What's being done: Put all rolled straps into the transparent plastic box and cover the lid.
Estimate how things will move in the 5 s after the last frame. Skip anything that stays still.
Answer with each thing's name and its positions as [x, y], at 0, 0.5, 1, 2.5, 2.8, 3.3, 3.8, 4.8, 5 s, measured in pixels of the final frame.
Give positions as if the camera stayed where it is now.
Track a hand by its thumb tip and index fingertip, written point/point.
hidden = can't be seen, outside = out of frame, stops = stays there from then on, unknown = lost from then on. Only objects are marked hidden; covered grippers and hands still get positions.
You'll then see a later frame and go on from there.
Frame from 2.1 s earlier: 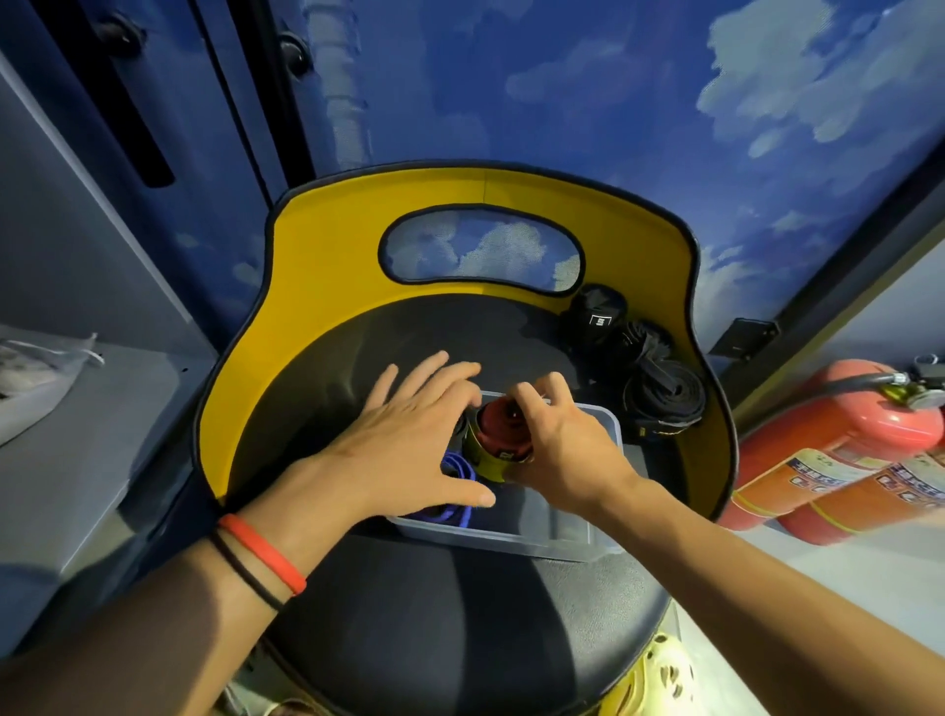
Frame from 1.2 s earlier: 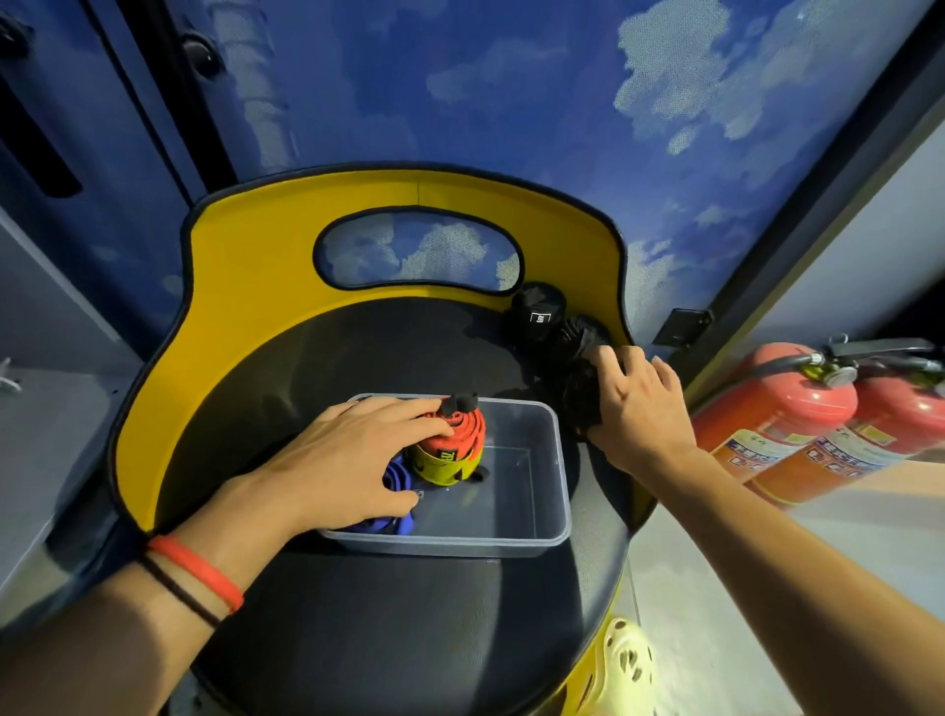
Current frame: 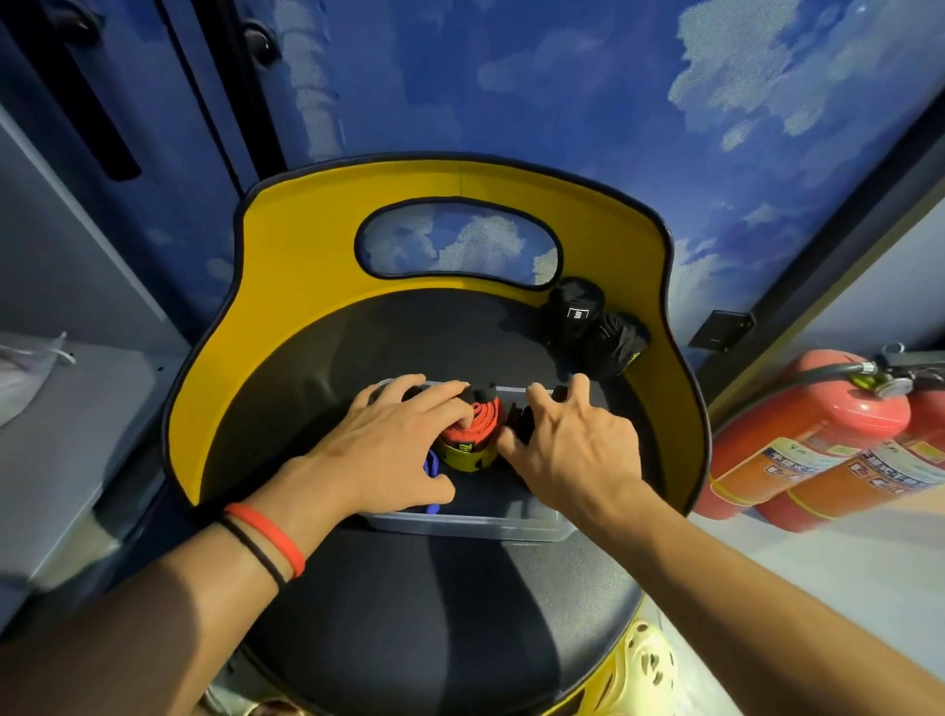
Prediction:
small black rolled strap: [614, 344] [614, 344] [614, 344] [615, 339] [598, 355] [561, 342] [468, 470] [476, 488] [476, 487]
left hand: [449, 482]/[472, 421] [448, 482]/[467, 418] [450, 483]/[471, 416] [440, 482]/[470, 416] [440, 481]/[469, 418] [434, 479]/[464, 412] [437, 485]/[466, 409] [471, 477]/[470, 427] [478, 461]/[471, 428]
right hand: [498, 422]/[538, 401] [526, 484]/[536, 376] [513, 459]/[537, 362] [614, 389]/[626, 331] [602, 393]/[614, 336] [545, 354]/[555, 306] [465, 490]/[462, 454] [501, 486]/[498, 468] [514, 494]/[492, 470]

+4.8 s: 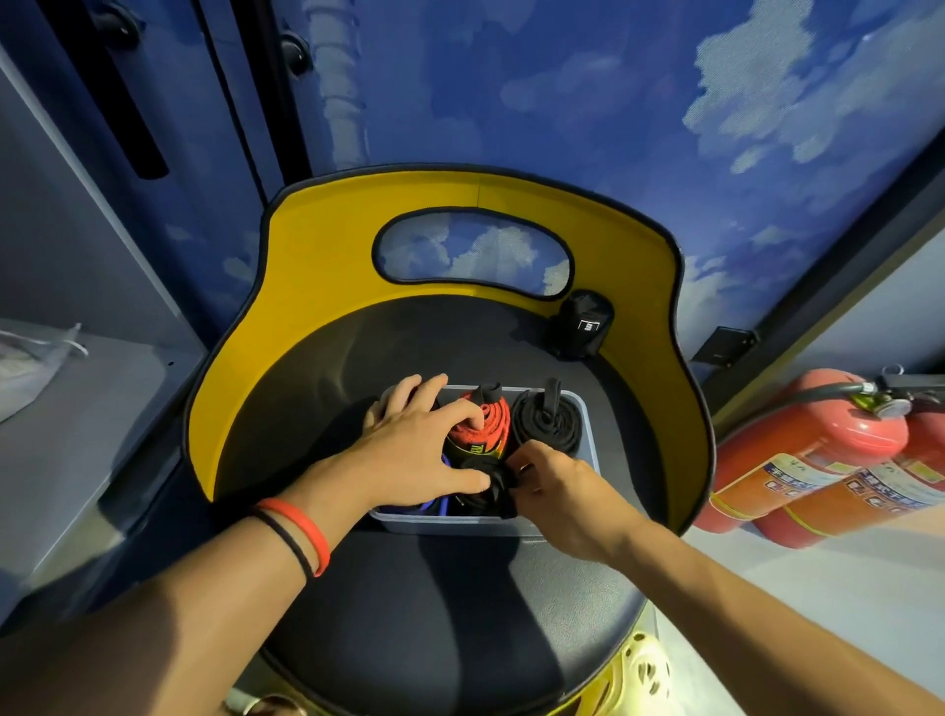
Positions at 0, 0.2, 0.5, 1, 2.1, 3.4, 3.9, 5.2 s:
red rolled strap with yellow band: [483, 427] [491, 420] [486, 403] [479, 388] [469, 437] [490, 431] [492, 436] hidden
black rolled strap with white logo: [583, 325] [583, 325] [583, 325] [576, 322] [561, 477] [546, 477] [540, 481] [547, 485]
left hand: [484, 480]/[484, 431] [492, 464]/[484, 432] [500, 486]/[481, 430] [496, 484]/[479, 427] [492, 488]/[479, 434] [490, 488]/[478, 434] [494, 490]/[477, 439] [511, 439]/[559, 413]
right hand: [512, 490]/[509, 472] [525, 498]/[503, 474] [546, 416]/[529, 419] [570, 357]/[588, 296] [558, 457]/[543, 427] [542, 524]/[532, 430] [540, 527]/[536, 441] [558, 542]/[551, 452]

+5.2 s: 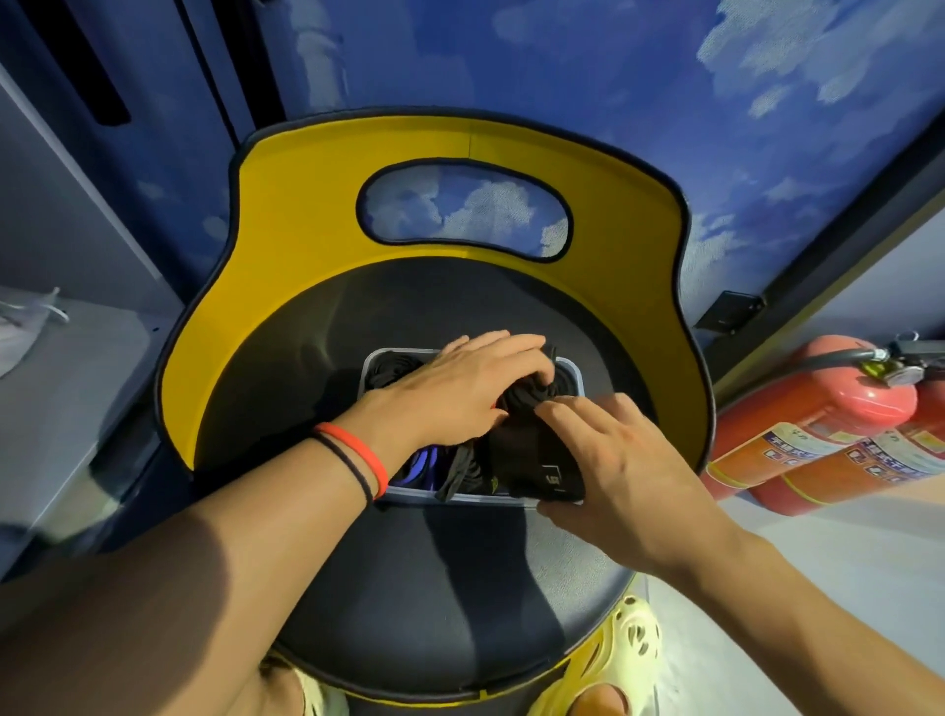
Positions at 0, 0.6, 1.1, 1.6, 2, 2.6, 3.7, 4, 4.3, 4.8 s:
left hand: [500, 407]/[551, 380] [512, 399]/[572, 367] [522, 402]/[564, 363] [502, 406]/[556, 362] [495, 485]/[489, 446] [483, 481]/[462, 475] [493, 492]/[501, 409] [487, 422]/[509, 399] [487, 404]/[584, 404] [517, 409]/[574, 400]
right hand: [546, 512]/[541, 420] [533, 503]/[508, 407] [536, 516]/[507, 418] [520, 477]/[531, 406] [521, 474]/[527, 424] [521, 458]/[535, 422] [496, 443]/[544, 418] [488, 481]/[539, 427] [503, 488]/[546, 413] [505, 480]/[547, 440]

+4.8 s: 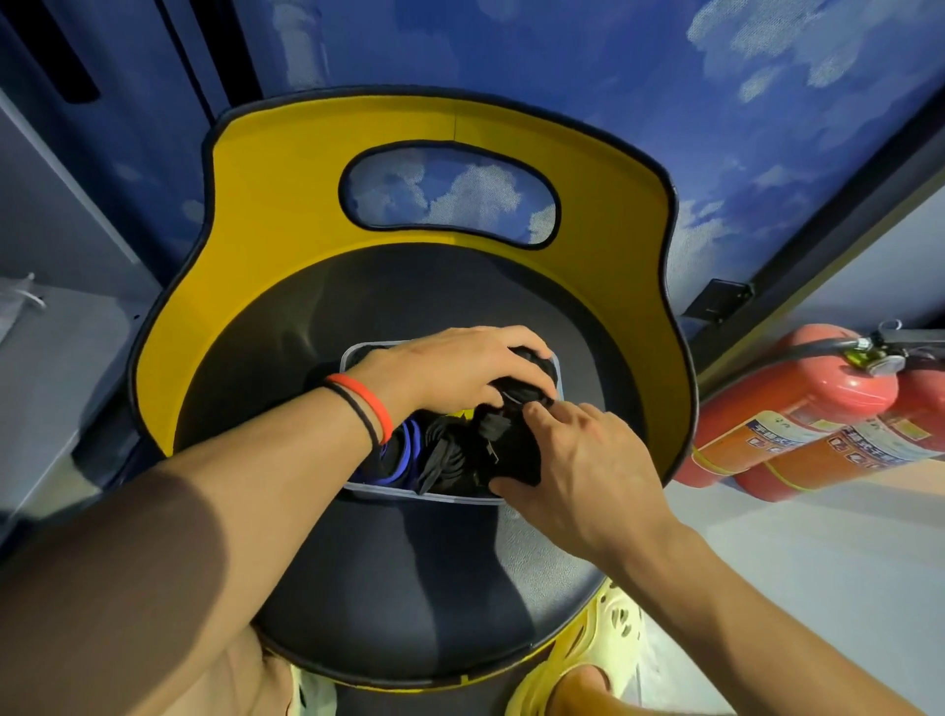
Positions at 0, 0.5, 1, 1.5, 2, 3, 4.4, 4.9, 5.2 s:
left hand: [500, 399]/[557, 389] [486, 398]/[540, 369] [473, 478]/[475, 431] [469, 521]/[487, 351] [475, 484]/[498, 346] [415, 497]/[448, 360] outside unknown
right hand: [486, 470]/[529, 429] [481, 461]/[535, 416] [469, 450]/[528, 424] [494, 523]/[522, 358] [477, 489]/[529, 342] [486, 515]/[532, 386] outside unknown

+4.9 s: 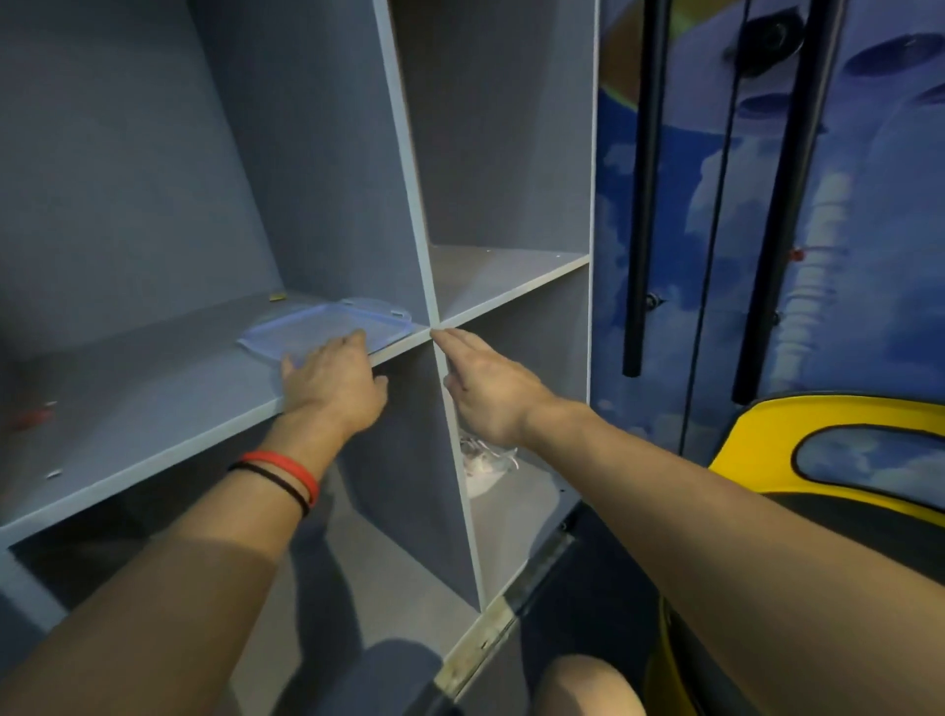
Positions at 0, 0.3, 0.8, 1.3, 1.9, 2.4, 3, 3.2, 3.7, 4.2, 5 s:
clear plastic lid with blue rim: [328, 331] [355, 357] [782, 447] outside outside outside outside outside outside outside outside
left hand: [382, 375]/[362, 344] [389, 397]/[425, 360] [749, 457]/[770, 371] [846, 538]/[822, 538] [890, 631]/[857, 636] [876, 638]/[853, 623] [887, 639]/[877, 592] [876, 627]/[872, 593] outside/[890, 586] outside/[929, 606] outside/[935, 611]
right hand: [452, 373]/[437, 324] [496, 393]/[481, 320] [818, 473]/[841, 496] outside outside outside outside outside outside outside outside

